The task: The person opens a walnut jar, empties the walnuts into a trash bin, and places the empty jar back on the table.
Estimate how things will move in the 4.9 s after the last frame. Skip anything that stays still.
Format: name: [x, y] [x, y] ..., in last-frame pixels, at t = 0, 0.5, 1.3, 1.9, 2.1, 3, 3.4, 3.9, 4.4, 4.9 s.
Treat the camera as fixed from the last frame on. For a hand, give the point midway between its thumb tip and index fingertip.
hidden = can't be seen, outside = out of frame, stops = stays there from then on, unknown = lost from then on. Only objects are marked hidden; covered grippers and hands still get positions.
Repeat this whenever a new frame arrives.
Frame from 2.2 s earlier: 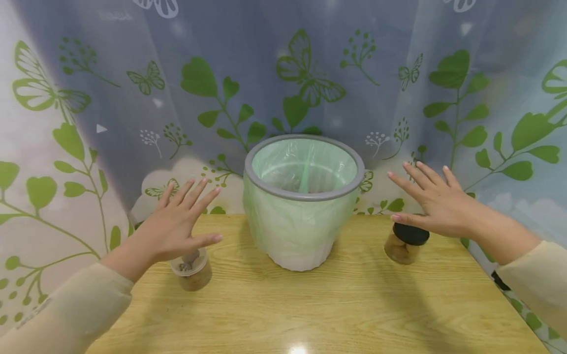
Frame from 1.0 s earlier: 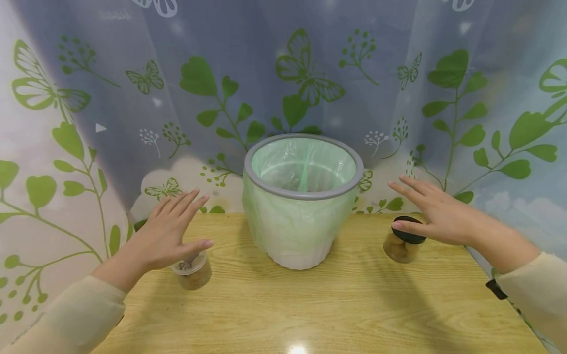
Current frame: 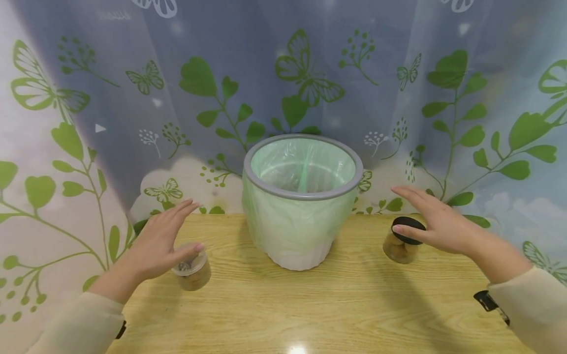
left hand: [205, 221] [202, 224] [195, 231] [190, 237] [189, 241] [190, 245] [191, 247] [192, 249] [194, 252] [194, 253]

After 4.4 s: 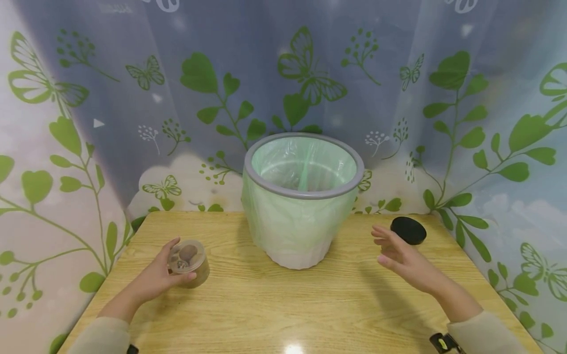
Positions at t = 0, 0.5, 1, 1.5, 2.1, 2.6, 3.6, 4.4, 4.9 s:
clear plastic jar of walnuts: [190, 265] [190, 264] [190, 263] [195, 266] [205, 266] [216, 265] [236, 268] [255, 271] [267, 273]
clear plastic jar lid: [186, 256] [186, 256] [186, 256] [191, 258] [200, 257] [212, 257] [232, 259] [250, 263] [262, 265]
left hand: [192, 250] [193, 251] [193, 250] [198, 252] [207, 251] [217, 251] [237, 255] [254, 259] [264, 261]
right hand: [371, 238] [362, 240] [355, 243] [352, 244] [347, 244] [345, 246] [337, 248] [330, 247] [326, 248]

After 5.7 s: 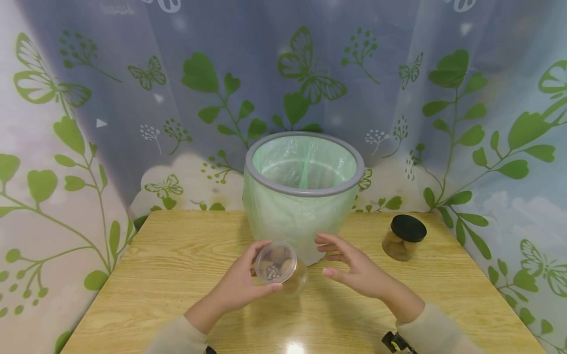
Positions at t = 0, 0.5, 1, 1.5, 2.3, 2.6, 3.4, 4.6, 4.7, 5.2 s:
clear plastic jar of walnuts: [283, 268] [288, 266] [291, 265] [293, 263] [296, 262] [297, 262] [301, 264] [302, 261] stops
clear plastic jar lid: [276, 263] [281, 260] [282, 258] [281, 257] [282, 256] [283, 256] [287, 259] [288, 255] stops
left hand: [277, 259] [282, 256] [283, 254] [281, 252] [283, 253] [283, 253] [287, 255] [291, 252] stops
right hand: [318, 248] [313, 250] [309, 254] stops

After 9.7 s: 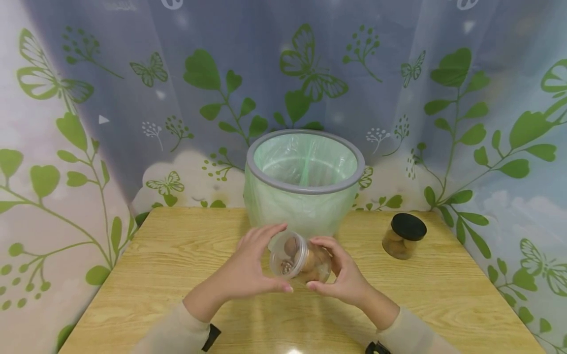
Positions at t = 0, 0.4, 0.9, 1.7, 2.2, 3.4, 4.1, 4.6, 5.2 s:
clear plastic jar lid: [288, 254] [288, 258] [287, 257] [287, 251] [289, 250] [289, 251] [282, 245] [282, 246] [272, 246]
left hand: [290, 251] [290, 256] [292, 255] [293, 247] [293, 245] [293, 248] [288, 241] [288, 242] [279, 240]

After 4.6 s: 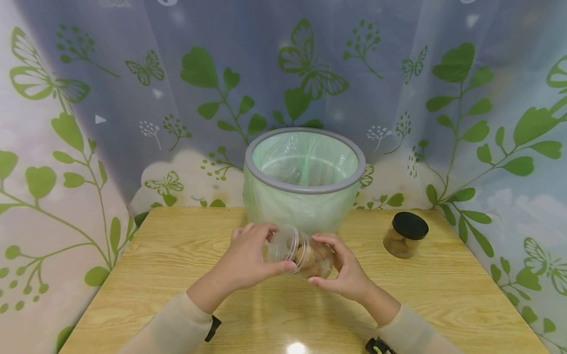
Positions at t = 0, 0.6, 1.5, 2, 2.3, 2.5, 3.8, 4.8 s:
clear plastic jar lid: [282, 247] [272, 246] [253, 246] [243, 249] [239, 251] [237, 252] [221, 260] [215, 268]
left hand: [288, 243] [278, 241] [257, 242] [248, 244] [245, 246] [243, 248] [229, 252] [224, 259]

